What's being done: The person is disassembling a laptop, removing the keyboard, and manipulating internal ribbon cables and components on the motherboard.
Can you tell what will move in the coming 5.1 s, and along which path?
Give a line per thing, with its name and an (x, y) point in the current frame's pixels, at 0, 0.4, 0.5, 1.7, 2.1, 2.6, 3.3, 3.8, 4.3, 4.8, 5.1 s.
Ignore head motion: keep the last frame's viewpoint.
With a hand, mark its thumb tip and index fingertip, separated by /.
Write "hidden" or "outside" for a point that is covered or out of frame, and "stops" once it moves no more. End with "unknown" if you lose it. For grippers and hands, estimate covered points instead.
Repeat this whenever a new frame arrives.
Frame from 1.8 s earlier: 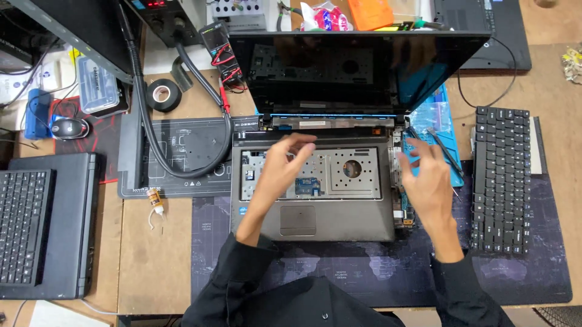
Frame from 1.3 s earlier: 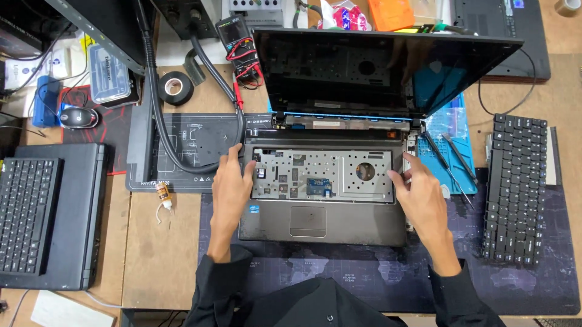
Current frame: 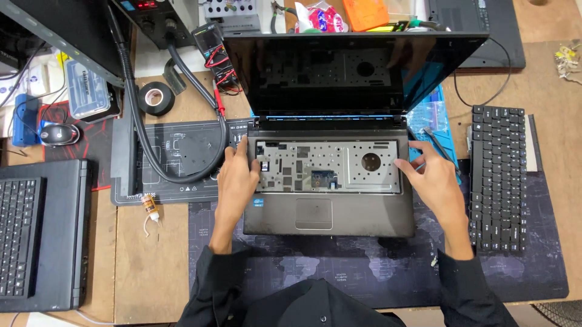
open laptop with black screen: (331, 107) (331, 107) (331, 107) (331, 107) (331, 107) (331, 107) (327, 108) (323, 104) (319, 102) (323, 99) (329, 100)
grey palmrest cover with touchpad: (328, 178) (333, 173) (333, 173) (333, 173) (331, 173) (330, 175) (330, 173) (334, 164) (333, 159) (337, 156) (339, 160)
left hand: (254, 162)/(244, 140) (260, 158)/(257, 133) (260, 157)/(258, 133) (263, 143)/(255, 143) (263, 142)/(256, 147) (262, 168)/(254, 177) (256, 172)/(250, 162) (251, 202)/(253, 182) (247, 193)/(252, 181) (287, 198)/(285, 182) (324, 205)/(335, 195)
right hand: (400, 159)/(411, 146) (404, 154)/(409, 134) (404, 154)/(409, 134) (318, 144)/(323, 129) (277, 140)/(268, 131) (277, 158)/(272, 139) (283, 224)/(271, 212) (281, 208)/(275, 198) (276, 199)/(272, 194) (310, 195)/(307, 181) (340, 204)/(339, 193)

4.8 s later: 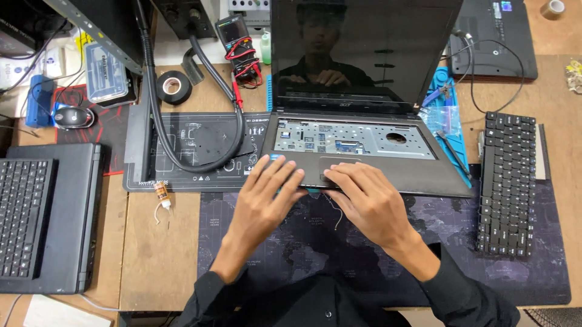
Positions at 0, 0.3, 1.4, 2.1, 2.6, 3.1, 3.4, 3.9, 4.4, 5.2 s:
open laptop with black screen: (346, 94) (350, 96) (356, 100) (353, 100) (351, 101) (351, 104) (347, 107) stops
grey palmrest cover with touchpad: (356, 151) (357, 156) (356, 165) (351, 166) (348, 167) (346, 171) stops
left hand: (305, 189)/(305, 173) (340, 199)/(352, 189) (396, 212)/(409, 204) (421, 221)/(424, 215) (414, 223)/(420, 216) (402, 233)/(423, 192) (410, 198)/(402, 149) (404, 164)/(387, 129) (400, 164)/(387, 129) (316, 157)/(308, 128)
right hand: (328, 188)/(327, 174) (357, 198)/(358, 187) (412, 212)/(412, 208) (435, 219)/(433, 212) (432, 219)/(429, 216) (419, 212)/(416, 198) (400, 190)/(411, 161) (391, 158)/(404, 131) (388, 154)/(405, 131) (318, 169)/(331, 136)

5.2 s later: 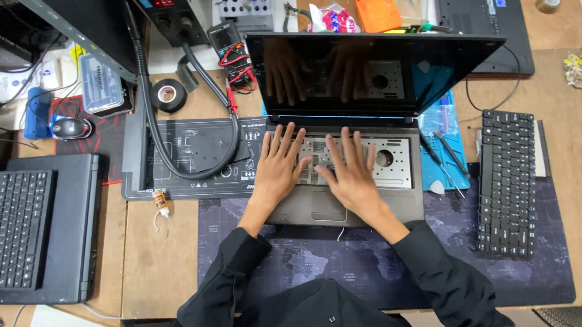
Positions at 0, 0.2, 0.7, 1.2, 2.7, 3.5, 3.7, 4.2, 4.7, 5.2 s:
black laptop keyboard with silver back: (507, 183) (507, 183) (507, 183) (507, 183) (509, 177) (497, 181) (476, 186) (438, 193) (387, 171) (364, 163)
left hand: (313, 158)/(304, 130) (312, 156)/(305, 129) (311, 152)/(309, 128) (310, 152)/(309, 129) (481, 190)/(491, 177) (484, 173)/(467, 161) (485, 173)/(449, 165) (420, 179)/(418, 183) (364, 180)/(364, 184) (321, 185)/(334, 189)
right hand: (316, 171)/(327, 137) (307, 170)/(316, 136) (308, 168)/(317, 136) (310, 168)/(317, 137) (476, 180)/(518, 162) (468, 192)/(517, 165) (457, 206)/(497, 168) (451, 179)/(456, 155) (400, 155)/(394, 136) (367, 166)/(361, 162)

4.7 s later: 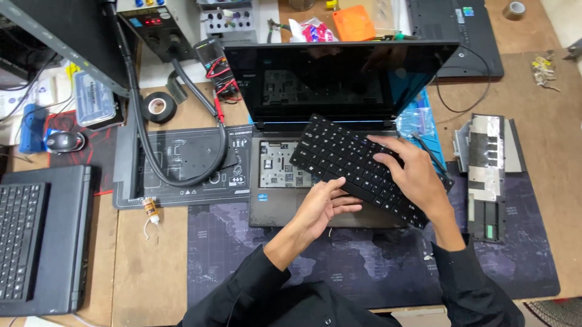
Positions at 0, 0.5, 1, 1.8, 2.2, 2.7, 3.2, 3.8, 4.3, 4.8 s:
black laptop keyboard with silver back: (366, 171) (339, 163) (330, 178) (331, 195) (335, 200) (339, 208) (338, 204) (325, 207) stops
left hand: (344, 179)/(345, 184) (301, 184)/(314, 188) (305, 195)/(321, 188) (324, 190)/(325, 171) (326, 181)/(328, 180) (323, 175)/(324, 179) (319, 170)/(315, 163) (304, 165)/(307, 166) (303, 167)/(310, 167) (304, 170)/(314, 169)
right hand: (374, 154)/(368, 136) (344, 165)/(338, 161) (342, 187)/(334, 189) (336, 222)/(327, 216) (338, 209)/(331, 201) (338, 179)/(334, 179) (336, 176)/(335, 174) (328, 177)/(330, 176) stops

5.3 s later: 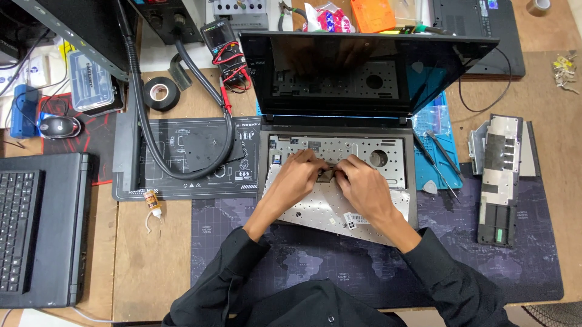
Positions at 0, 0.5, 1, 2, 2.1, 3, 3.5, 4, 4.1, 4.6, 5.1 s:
left hand: (315, 168)/(327, 168) (315, 168)/(327, 169) (315, 170)/(328, 175) (309, 172)/(328, 174) (308, 172)/(328, 174) (312, 180)/(331, 176) (308, 180)/(329, 175) (315, 182)/(330, 175) (315, 180)/(331, 175) (321, 183)/(331, 178) (317, 188)/(334, 180)
right hand: (339, 173)/(339, 172) (340, 173)/(338, 171) (341, 173)/(338, 173) (355, 192)/(339, 181) (354, 192)/(337, 181) (349, 192)/(341, 180) (348, 192)/(341, 182) (344, 197)/(341, 184) (344, 196)/(341, 183) (347, 187)/(342, 180) (340, 190)/(338, 178)

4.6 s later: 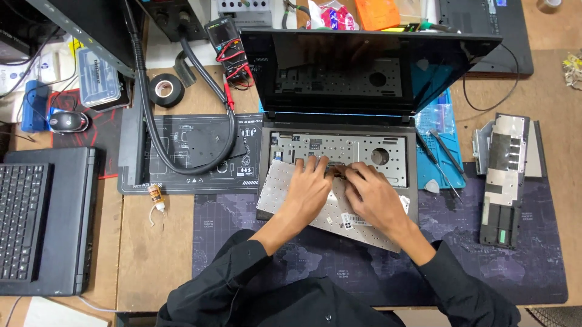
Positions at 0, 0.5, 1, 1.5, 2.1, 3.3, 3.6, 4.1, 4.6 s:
black laptop keyboard with silver back: (332, 206) (334, 209) (337, 200) (334, 174) (341, 154) stops
left hand: (321, 180)/(331, 175) (317, 184)/(334, 177) (322, 183)/(331, 169) (298, 191)/(297, 172) (282, 139)/(283, 124) (306, 145)/(284, 130) (305, 157)/(288, 132) (303, 159)/(292, 133) (295, 159)/(276, 141)
right hand: (347, 184)/(343, 177) (340, 187)/(338, 175) (357, 234)/(337, 184) (375, 184)/(365, 175) (386, 158)/(404, 129) (382, 155)/(393, 135) (371, 161)/(387, 139) (357, 164)/(388, 137) (331, 171)/(347, 139)

